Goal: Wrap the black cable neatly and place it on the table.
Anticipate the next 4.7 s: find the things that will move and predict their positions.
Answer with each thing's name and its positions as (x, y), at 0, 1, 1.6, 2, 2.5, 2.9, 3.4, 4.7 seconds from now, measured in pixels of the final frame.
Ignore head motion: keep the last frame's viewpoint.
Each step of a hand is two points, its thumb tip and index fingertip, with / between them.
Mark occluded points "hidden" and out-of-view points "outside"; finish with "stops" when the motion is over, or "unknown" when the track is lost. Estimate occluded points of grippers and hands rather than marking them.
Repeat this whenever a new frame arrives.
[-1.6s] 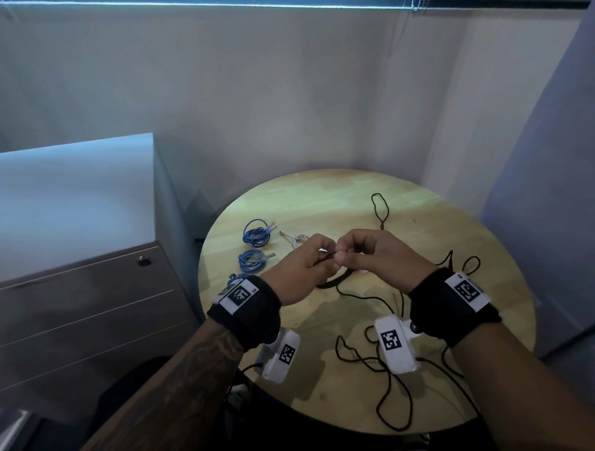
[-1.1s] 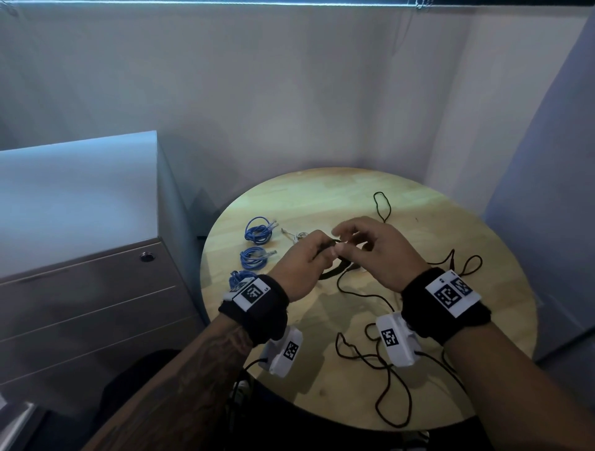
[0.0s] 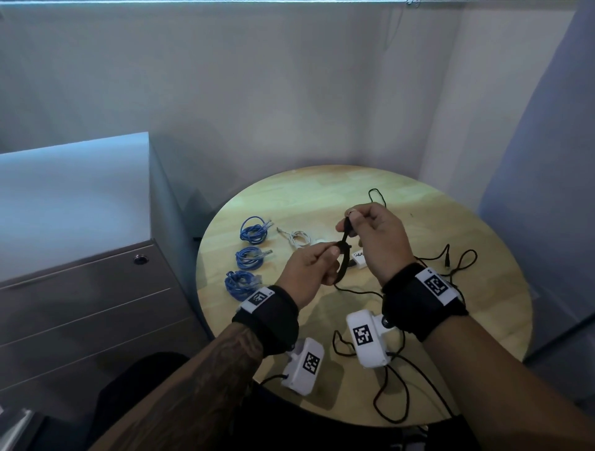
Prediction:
short black cable: (343, 258) (297, 288) (291, 286) (285, 283) stops
long black USB cable: (377, 198) (404, 259) (443, 223) (423, 222) (363, 260) (395, 205) (390, 223) (361, 222)
left hand: (333, 247)/(345, 249) (290, 278)/(289, 281) (350, 247)/(347, 243) (393, 259)/(397, 271) (352, 236)/(359, 244) (331, 244)/(336, 252) (268, 223)/(263, 201) (343, 235)/(342, 257)
right hand: (355, 214)/(347, 218) (434, 279)/(436, 264) (433, 209)/(435, 216) (419, 193)/(421, 201) (357, 236)/(353, 235) (418, 187)/(421, 200) (435, 215)/(439, 225) (369, 207)/(376, 214)

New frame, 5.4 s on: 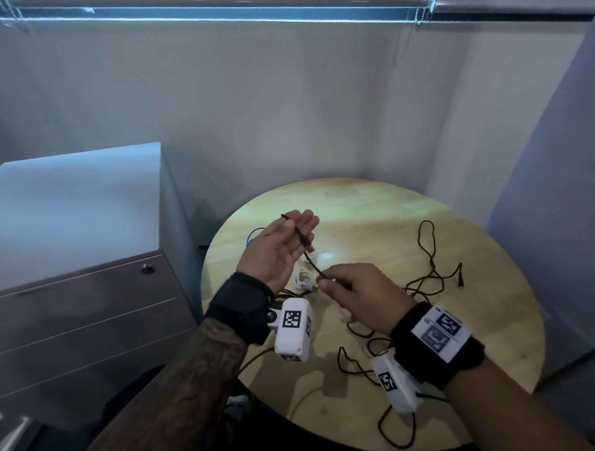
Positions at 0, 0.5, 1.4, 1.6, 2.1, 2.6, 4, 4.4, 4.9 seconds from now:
long black USB cable: (314, 265) (374, 236) (322, 259) (358, 241) (356, 234) (316, 244) (362, 224) (343, 206) (351, 199)
left hand: (294, 223)/(302, 215) (353, 264)/(365, 276) (310, 231)/(318, 225) (344, 242)/(359, 253) (349, 240)/(364, 245) (288, 214)/(296, 212) (353, 236)/(359, 253) (319, 201)/(330, 195) (334, 191)/(339, 198)
right hand: (320, 281)/(324, 293) (387, 214)/(384, 231) (338, 266)/(341, 276) (370, 222)/(363, 222) (367, 226)/(358, 221) (337, 263)/(335, 269) (374, 220)/(365, 210) (362, 233)/(354, 227) (368, 195)/(363, 199)

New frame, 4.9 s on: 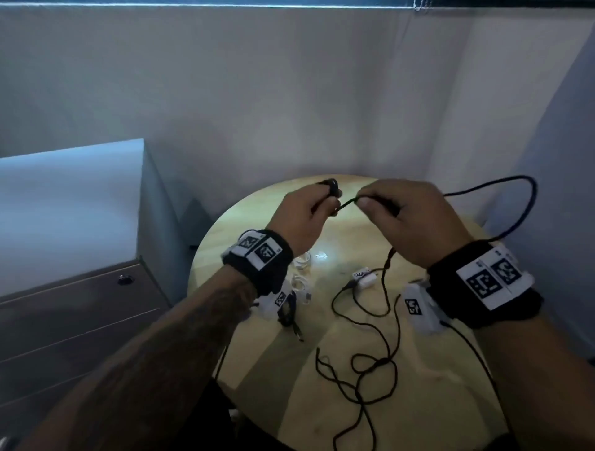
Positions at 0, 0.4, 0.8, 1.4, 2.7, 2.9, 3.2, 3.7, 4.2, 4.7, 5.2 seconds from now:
long black USB cable: (345, 203) (299, 176) (322, 228) (263, 216) (321, 257) (346, 269) (358, 235) (291, 169) (316, 192) (298, 217) (254, 197)
left hand: (327, 193)/(332, 201) (270, 163)/(277, 170) (305, 214)/(310, 234) (249, 192)/(261, 185) (299, 249)/(283, 269) (338, 260)/(323, 281) (353, 235)/(342, 261) (282, 147)/(298, 141) (307, 168)/(335, 187) (290, 198)/(305, 211) (242, 175)/(257, 173)
right hand: (363, 199)/(358, 203) (358, 205)/(351, 208) (347, 232)/(349, 247) (315, 293)/(305, 303) (425, 307)/(451, 327) (417, 271)/(433, 273) (398, 232)/(398, 248) (342, 222)/(337, 235) (347, 158)/(343, 177) (329, 203)/(333, 220) (312, 271)/(312, 279)

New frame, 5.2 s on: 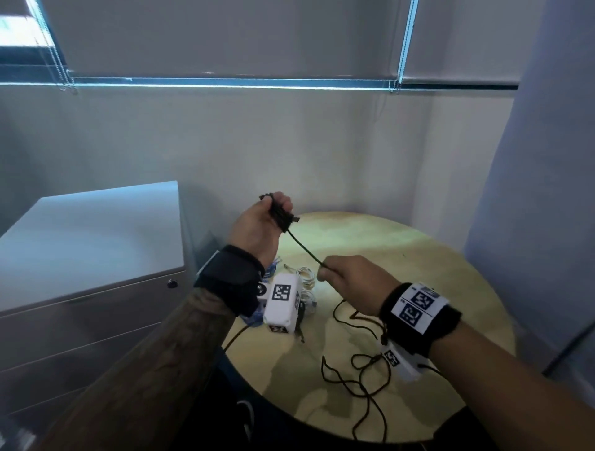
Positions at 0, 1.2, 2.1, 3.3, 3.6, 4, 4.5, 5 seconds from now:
long black USB cable: (281, 216) (324, 255) (302, 260) (322, 274) (324, 273) (320, 267) stops
left hand: (273, 202)/(284, 200) (316, 227)/(321, 247) (291, 239)/(297, 244) (312, 249)/(322, 256) (313, 249)/(323, 256) (307, 249)/(318, 253) (292, 244)/(307, 249) (331, 267)/(323, 254)
right hand: (320, 267)/(320, 276) (334, 252)/(323, 256) (333, 280)/(333, 281) (337, 266)/(333, 252) (335, 260)/(328, 254) (318, 269)/(323, 256) (325, 265)/(324, 262) (335, 258)/(332, 251)

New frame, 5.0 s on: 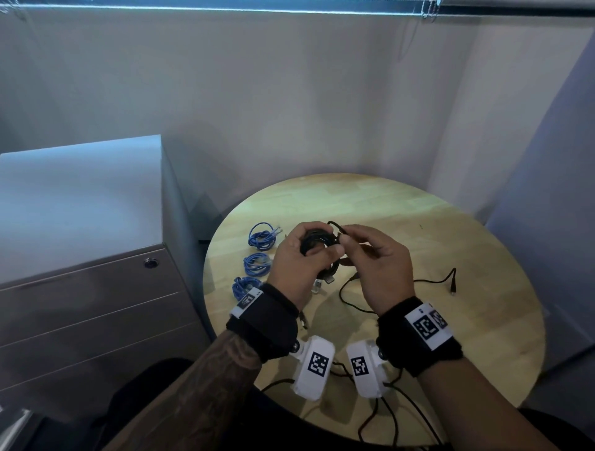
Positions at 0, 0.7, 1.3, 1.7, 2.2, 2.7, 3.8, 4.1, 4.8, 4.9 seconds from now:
long black USB cable: (321, 247) (348, 279) (359, 301) (337, 290) (323, 257) (326, 265) (330, 271) (334, 283) (323, 260) (328, 261)
left hand: (341, 250)/(331, 233) (352, 263)/(355, 255) (360, 281)/(371, 286) (345, 272)/(348, 279) (315, 234)/(329, 241) (320, 242)/(333, 248) (340, 258)/(342, 253) (346, 268)/(342, 272) (313, 247)/(326, 248) (320, 242)/(331, 249)
right hand: (346, 238)/(343, 230) (388, 214)/(381, 229) (425, 202)/(413, 211) (428, 203)/(426, 203) (347, 261)/(337, 259) (364, 243)/(356, 242) (344, 250)/(331, 240) (346, 252)/(334, 260) (369, 246)/(368, 247) (350, 264)/(346, 255)

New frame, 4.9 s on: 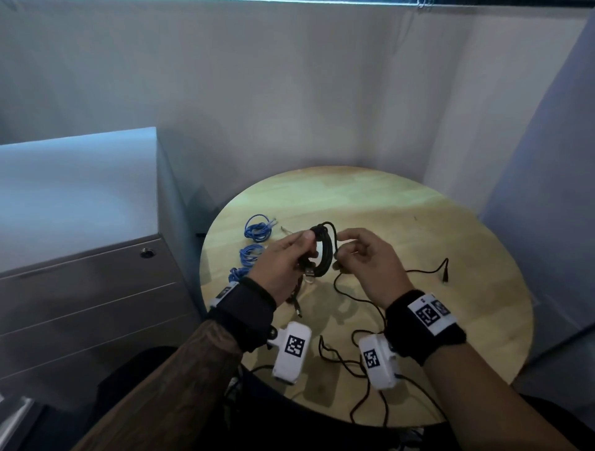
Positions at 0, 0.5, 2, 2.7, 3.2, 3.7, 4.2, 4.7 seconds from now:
long black USB cable: (321, 250) (326, 257) (357, 233) (351, 224) stops
black cable with white charger: (361, 333) (361, 333) (387, 302) (405, 222) (329, 252) (357, 241) (336, 256) (369, 258)
left hand: (313, 232)/(324, 238) (324, 237)/(332, 236) (363, 221)/(353, 218) (387, 234)/(401, 246) (300, 198)/(307, 194) (332, 236)/(311, 252) (318, 216)/(332, 212) (366, 244)/(373, 268)
right hand: (343, 253)/(338, 244) (331, 243)/(333, 250) (369, 266)/(368, 273) (427, 207)/(421, 210) (338, 275)/(332, 290) (389, 239)/(396, 249) (345, 275)/(359, 304) (381, 248)/(381, 257)

